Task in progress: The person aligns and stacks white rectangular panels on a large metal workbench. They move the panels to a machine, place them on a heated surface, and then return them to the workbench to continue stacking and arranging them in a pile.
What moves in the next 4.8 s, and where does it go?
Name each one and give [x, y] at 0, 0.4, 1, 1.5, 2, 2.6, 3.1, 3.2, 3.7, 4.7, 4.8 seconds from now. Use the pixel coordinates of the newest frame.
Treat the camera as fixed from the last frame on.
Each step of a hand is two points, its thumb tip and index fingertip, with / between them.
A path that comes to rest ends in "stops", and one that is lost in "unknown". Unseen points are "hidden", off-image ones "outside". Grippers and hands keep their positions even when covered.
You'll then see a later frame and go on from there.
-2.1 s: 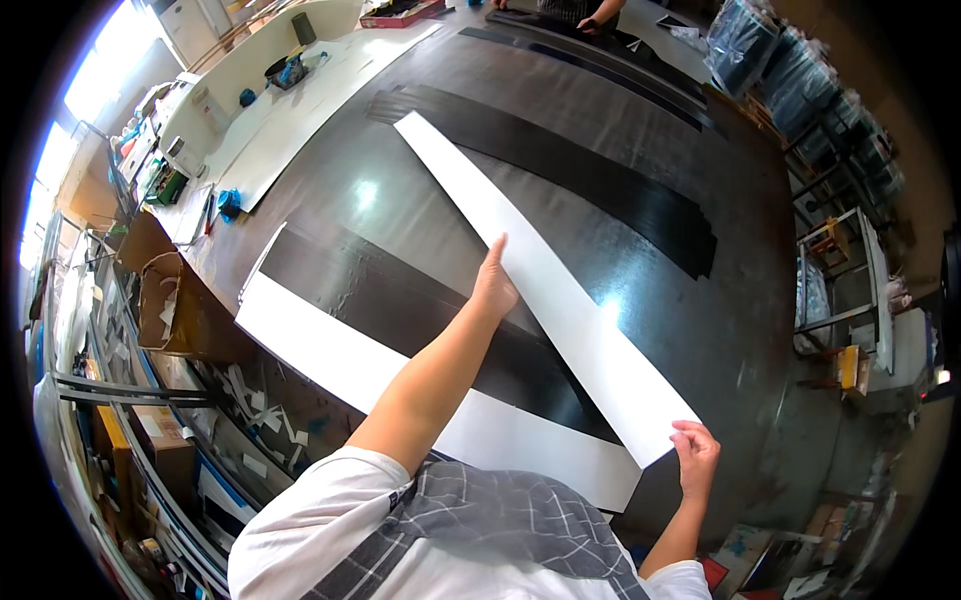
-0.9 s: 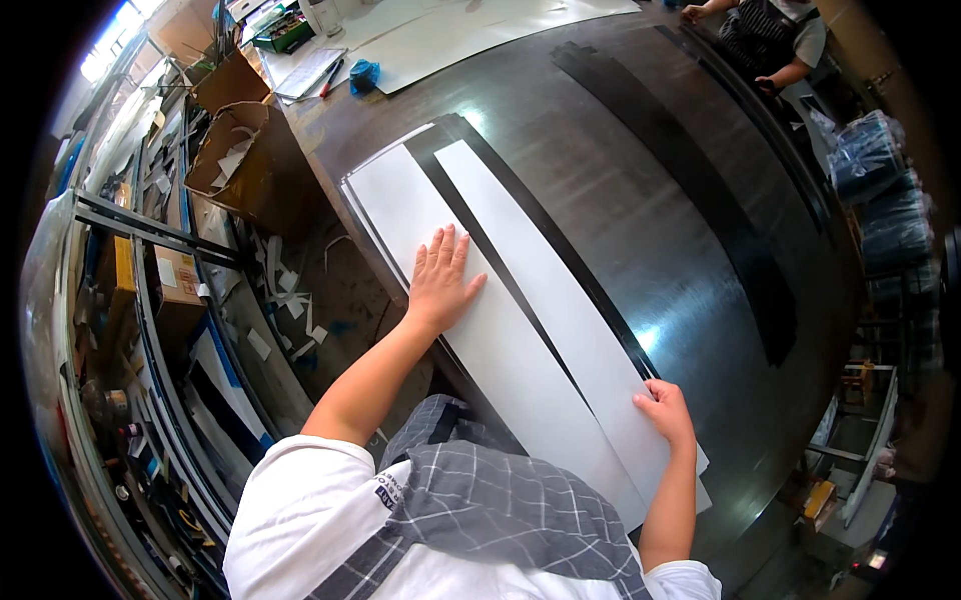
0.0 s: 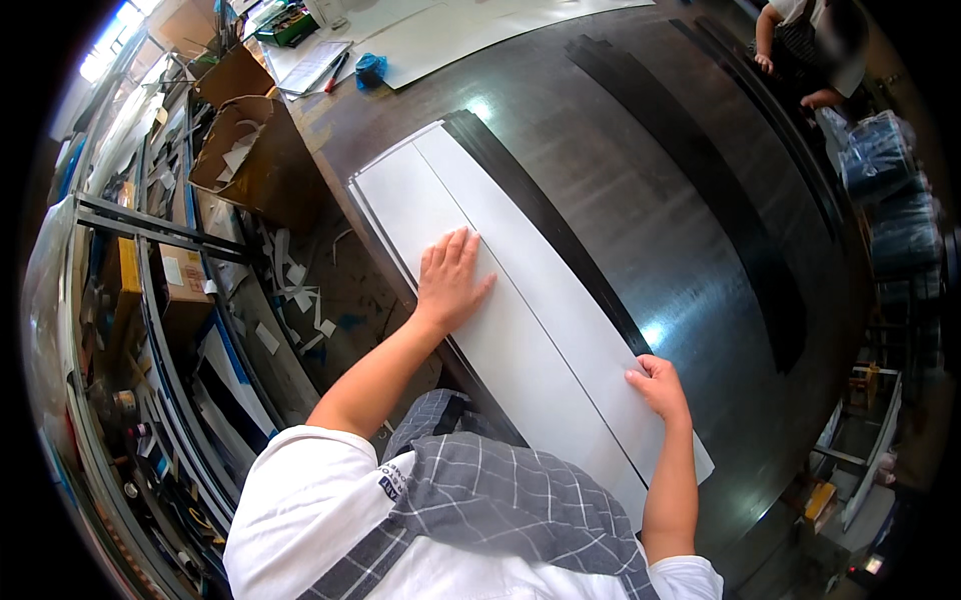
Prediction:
long white tapered strip: [559, 294] [559, 293] [559, 293] [558, 293] [560, 300] [564, 318] [578, 339] [578, 339] [591, 358] [537, 284] [534, 287]
left hand: [487, 273]/[472, 233] [462, 225]/[459, 195] [461, 222]/[459, 194] [460, 222]/[459, 194] [455, 217]/[457, 193] [447, 212]/[451, 190] [444, 204]/[447, 183] [443, 203]/[447, 182] [440, 201]/[444, 180] [449, 158]/[460, 144] [448, 155]/[450, 143]
right hand: [628, 375]/[630, 372] [628, 374]/[627, 372] [628, 375]/[627, 372] [628, 374]/[627, 372] [626, 376]/[633, 379] [661, 429]/[671, 430] [657, 428]/[664, 428] [657, 427]/[663, 428] [641, 430]/[685, 423] [623, 403]/[665, 405] [622, 404]/[665, 405]

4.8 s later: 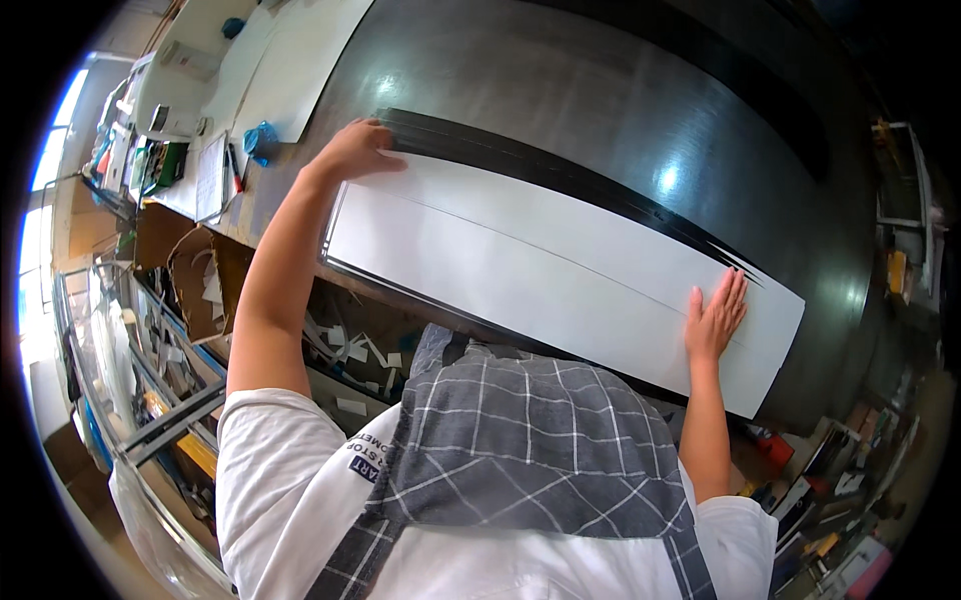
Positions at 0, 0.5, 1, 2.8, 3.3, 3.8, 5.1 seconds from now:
long white tapered strip: [553, 222] [550, 224] [555, 225] [565, 240] [565, 240] [579, 219] [578, 224]
stack of black and plain white sheets: [541, 252] [541, 252] [541, 252] [541, 252] [541, 252] [569, 245] [571, 251]
left hand: [391, 164]/[383, 150] [350, 166]/[345, 172] [365, 180]/[353, 185] [413, 177]/[370, 149] [360, 166]/[328, 150] [356, 160]/[320, 172] [334, 162]/[335, 175]
right hand: [696, 289]/[734, 270] [697, 293]/[735, 274] [697, 290]/[735, 272] [722, 314]/[758, 313] [767, 341]/[785, 353] [770, 336]/[765, 356] [772, 339]/[756, 350]

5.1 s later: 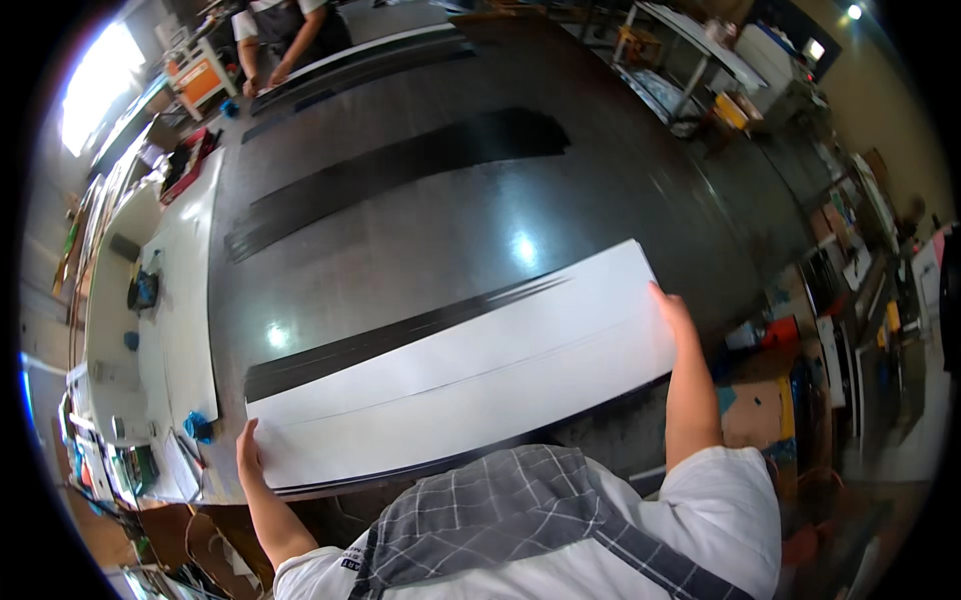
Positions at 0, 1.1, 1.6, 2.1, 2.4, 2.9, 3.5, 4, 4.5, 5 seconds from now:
long white tapered strip: [463, 348] hidden hidden hidden hidden hidden hidden hidden hidden [625, 258]
stack of black and plain white sheets: [470, 372] [499, 422] [499, 353] [502, 404] [503, 383] [478, 377] [421, 373] [440, 376] [506, 372] [583, 312]
left hand: [254, 418]/[262, 427] [229, 429]/[227, 417] [224, 427]/[216, 407] [217, 428]/[217, 411] [219, 430]/[216, 416] [214, 445]/[217, 429] [193, 418]/[210, 405] [197, 419]/[204, 404] [206, 379]/[192, 380] [393, 288]/[391, 326]
right hand: [648, 288]/[652, 307] [694, 286]/[683, 280] [703, 310]/[702, 282] [723, 298]/[695, 284] [734, 302]/[694, 285] [746, 274]/[703, 252] [760, 275]/[723, 268] [754, 285]/[713, 266] [734, 272]/[711, 260] [749, 215]/[749, 236]

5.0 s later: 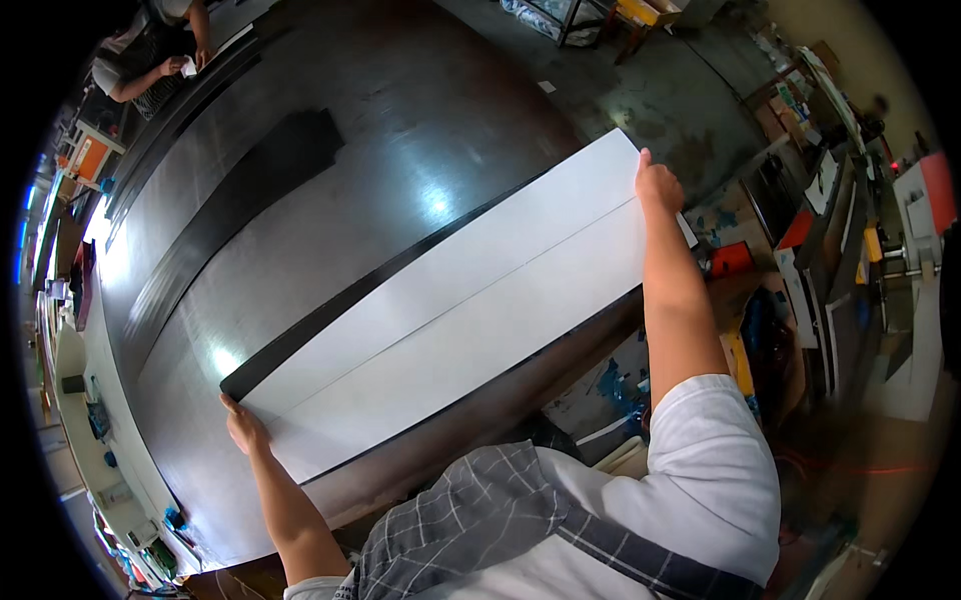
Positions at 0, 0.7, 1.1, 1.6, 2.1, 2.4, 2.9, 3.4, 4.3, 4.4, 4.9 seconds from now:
long white tapered strip: [435, 280] [492, 258] [492, 258] hidden hidden hidden hidden hidden hidden hidden hidden
stack of black and plain white sheets: [453, 307] [443, 276] [443, 276] [443, 276] hidden hidden hidden hidden hidden hidden hidden
glossy white cover sheet with faint red marks: hidden hidden hidden hidden [857, 198] [857, 198] [857, 198] [857, 198] [857, 198] [857, 198] [854, 247]
left hand: [221, 393]/[246, 412] [260, 429]/[256, 450] [511, 403]/[499, 401] [694, 186]/[693, 180] [646, 112]/[646, 113] [679, 55]/[677, 56] [701, 89]/[698, 87] [726, 108]/[723, 107] [807, 148]/[806, 148] [825, 157]/[826, 158] [836, 176]/[837, 177]
right hand: [644, 152]/[651, 179] [671, 165]/[660, 185] [681, 251]/[677, 251] [705, 295]/[705, 297] [713, 194]/[712, 198] [747, 130]/[746, 138] [852, 158]/[863, 165] [885, 180]/[897, 183] [891, 188]/[896, 195] [877, 200]/[882, 208] [848, 258]/[854, 268]

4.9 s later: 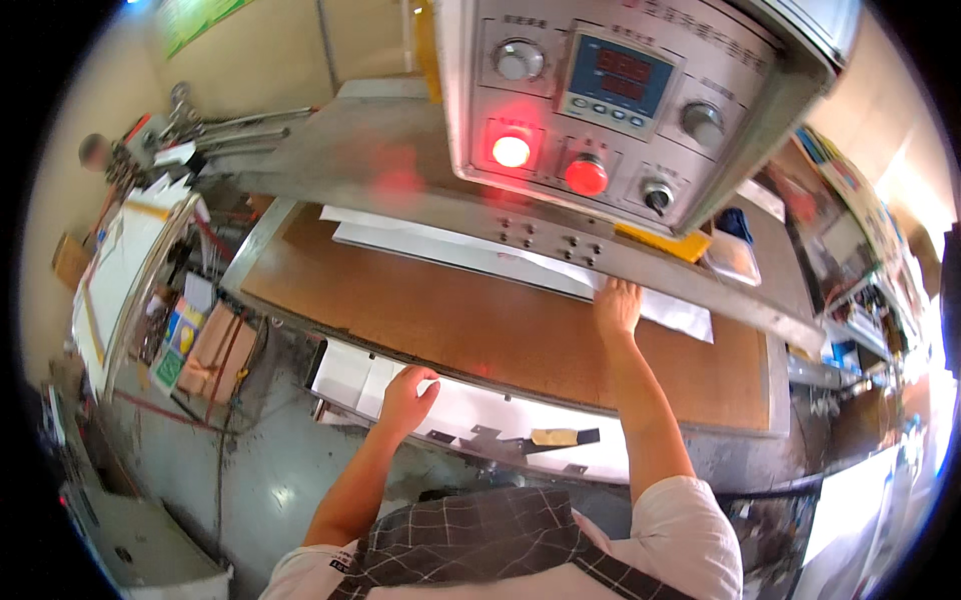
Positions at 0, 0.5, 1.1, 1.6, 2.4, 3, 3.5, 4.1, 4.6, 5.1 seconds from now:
glossy white cover sheet with faint red marks: [518, 258] [505, 314] [509, 391] [533, 409] stops
black and white sheet stack with red writing: [480, 264] [480, 264] [480, 264] [480, 264] [563, 280] [567, 302] [605, 398] [719, 590] outside hidden
left hand: [436, 384]/[433, 377] [438, 388]/[434, 377] [460, 434]/[459, 417] [491, 304]/[489, 299] [481, 275]/[471, 262] [417, 260]/[410, 265] [397, 263]/[410, 265] [608, 386]/[614, 384] [806, 507]/[804, 499] [811, 590]/[810, 590]
right hand: [603, 293]/[614, 275] [603, 379]/[597, 354] [569, 478]/[596, 454] [692, 335]/[693, 343] [681, 299]/[680, 302] [701, 348]/[690, 349] [709, 472]/[701, 465] outside outside unknown

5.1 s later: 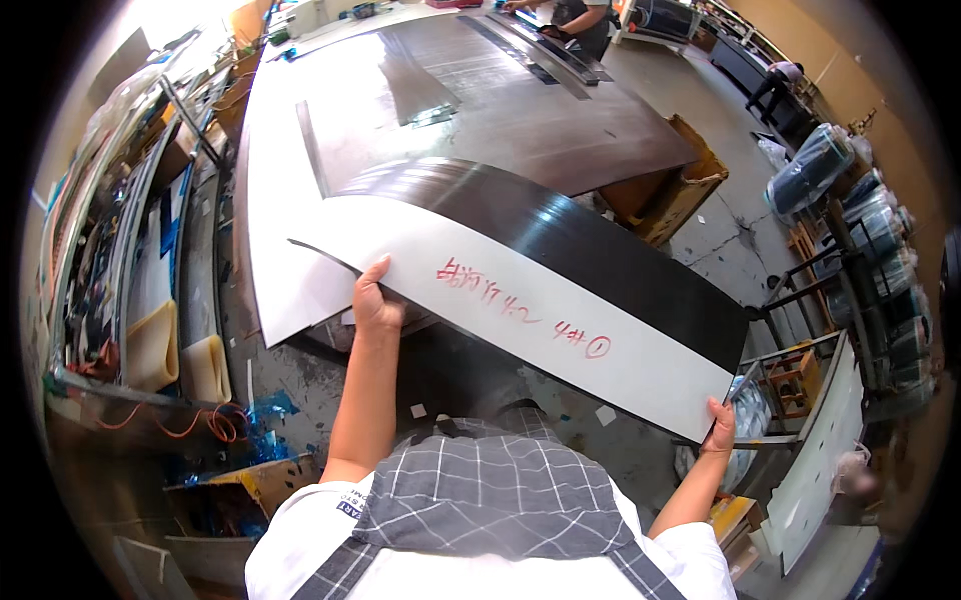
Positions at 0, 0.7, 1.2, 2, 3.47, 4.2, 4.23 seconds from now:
long white tapered strip: [295, 196] [295, 196] [295, 196] [306, 208] [448, 234] [279, 428] [277, 445]
stack of black and plain white sheets: [282, 187] [282, 187] [282, 187] [289, 218] [433, 264] [305, 450] [304, 465]
black and white sheet stack with red writing: [533, 277] [537, 155] [502, 177] [477, 144] stops
left hand: [387, 259]/[390, 247] [478, 198]/[473, 199] [393, 316]/[397, 319] [282, 333]/[286, 335] [306, 250]/[315, 245] [290, 571]/[286, 560] [307, 591]/[302, 581]
right hand: [712, 400]/[710, 382] [683, 194]/[674, 192] [672, 165]/[678, 162] [340, 327]/[335, 336] [675, 363]/[679, 311] [468, 263]/[444, 252] [451, 275]/[428, 266]

